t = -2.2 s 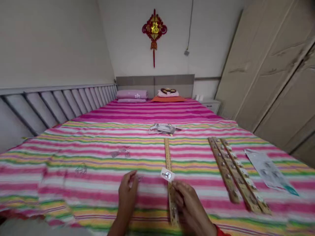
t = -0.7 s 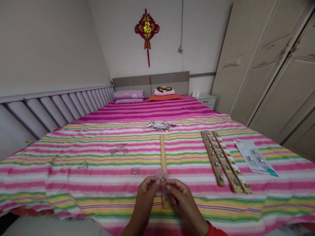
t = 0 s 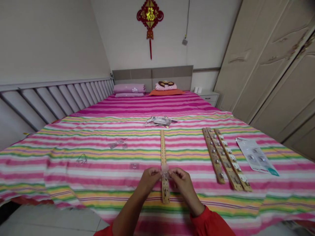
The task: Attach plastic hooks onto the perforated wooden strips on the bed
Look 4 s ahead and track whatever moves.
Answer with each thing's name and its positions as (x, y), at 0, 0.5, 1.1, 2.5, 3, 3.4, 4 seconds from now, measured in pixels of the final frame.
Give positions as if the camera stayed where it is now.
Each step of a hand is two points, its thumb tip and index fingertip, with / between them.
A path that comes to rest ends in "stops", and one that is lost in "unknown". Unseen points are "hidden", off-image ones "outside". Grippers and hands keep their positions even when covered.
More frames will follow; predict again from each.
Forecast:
clear plastic adhesive hook: (134, 166) (134, 166) (134, 166) (135, 165) (155, 172) (171, 201) (168, 205)
left hand: (165, 171)/(162, 176) (163, 171)/(161, 173) (163, 171)/(160, 173) (134, 165)/(133, 168) (147, 180)/(152, 178) (165, 201)/(168, 203) (167, 195)/(170, 190)
right hand: (168, 170)/(170, 175) (167, 169)/(169, 175) (167, 169)/(170, 175) (173, 168)/(175, 176) (166, 173)/(166, 179) (170, 185)/(169, 194) (171, 198)/(171, 199)

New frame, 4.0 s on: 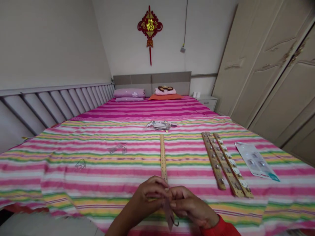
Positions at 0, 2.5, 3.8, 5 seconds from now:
clear plastic adhesive hook: (169, 212) (164, 167) stops
clear plastic adhesive hook: (124, 151) (125, 151) (148, 160) (163, 181)
left hand: (168, 201)/(171, 196) (129, 156)/(130, 153) (145, 167)/(145, 165) (163, 185)/(163, 186)
right hand: (172, 204)/(171, 206) (169, 159)/(172, 168) (171, 160)/(173, 167) (169, 179)/(170, 183)

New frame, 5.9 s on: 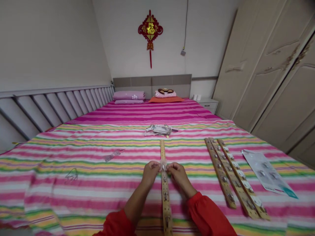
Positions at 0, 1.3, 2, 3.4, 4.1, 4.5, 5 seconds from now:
clear plastic adhesive hook: (109, 158) (109, 158) (109, 158) hidden (126, 169) (143, 181) (151, 188)
right hand: (167, 166)/(168, 170) (166, 165)/(169, 167) (168, 164)/(170, 169) (168, 164)/(170, 169) (162, 168)/(164, 171) (155, 185)/(156, 185) (164, 190)/(163, 186)

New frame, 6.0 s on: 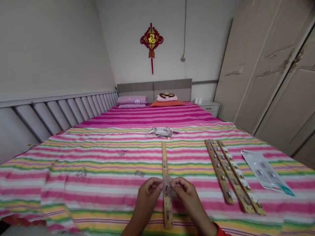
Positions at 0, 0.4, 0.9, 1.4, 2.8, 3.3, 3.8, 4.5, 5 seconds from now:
clear plastic adhesive hook: (167, 185) (167, 178) (165, 154) stops
clear plastic adhesive hook: (140, 174) (140, 174) (140, 174) (140, 174) (140, 174) (139, 172) (148, 179) (159, 188) (162, 189)
left hand: (164, 183)/(163, 183) (166, 178)/(165, 181) (164, 154)/(162, 155) (163, 155)/(162, 155) (133, 171)/(132, 170) (137, 173)/(136, 177) (148, 179)/(144, 186) (161, 191)/(159, 185) (160, 187)/(157, 190)
right hand: (171, 181)/(172, 186) (171, 175)/(172, 176) (167, 153)/(168, 155) (166, 154)/(166, 154) (174, 160)/(174, 163) (174, 174)/(174, 178) (161, 183)/(161, 185) (161, 189)/(164, 190) (165, 186)/(166, 191)

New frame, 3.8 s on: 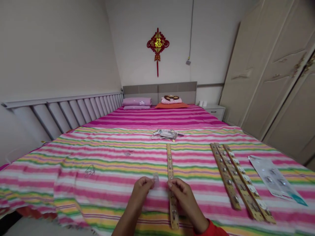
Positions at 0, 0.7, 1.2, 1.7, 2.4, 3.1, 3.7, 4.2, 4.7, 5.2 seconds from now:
clear plastic adhesive hook: (155, 179) (167, 188) (169, 189) (169, 187) (171, 193) (170, 161) (170, 148) (170, 150) stops
left hand: (155, 178)/(152, 185) (168, 191)/(166, 185) (167, 188)/(163, 190) (168, 184)/(165, 187) (169, 192)/(170, 193) (170, 162)/(168, 163) (167, 150)/(168, 150) (168, 151)/(168, 152) (168, 152)/(167, 152) (162, 150)/(162, 151)
right hand: (168, 183)/(168, 185) (169, 189)/(171, 191) (172, 187)/(173, 191) (174, 182)/(175, 185) (174, 192)/(173, 196) (173, 163)/(174, 165) (172, 149)/(173, 151) stops

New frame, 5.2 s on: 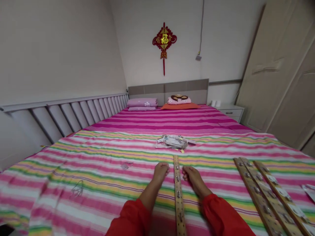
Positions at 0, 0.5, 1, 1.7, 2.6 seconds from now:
clear plastic adhesive hook: (125, 166) (124, 166) (119, 169) (158, 196) (177, 202)
left hand: (167, 166)/(167, 166) (128, 166)/(124, 167) (117, 169)/(117, 172) (146, 197)/(145, 196) (173, 213)/(173, 205)
right hand: (182, 166)/(184, 171) (183, 173)/(184, 173) (185, 174)/(185, 173) (173, 201)/(174, 198) (182, 211)/(183, 215)

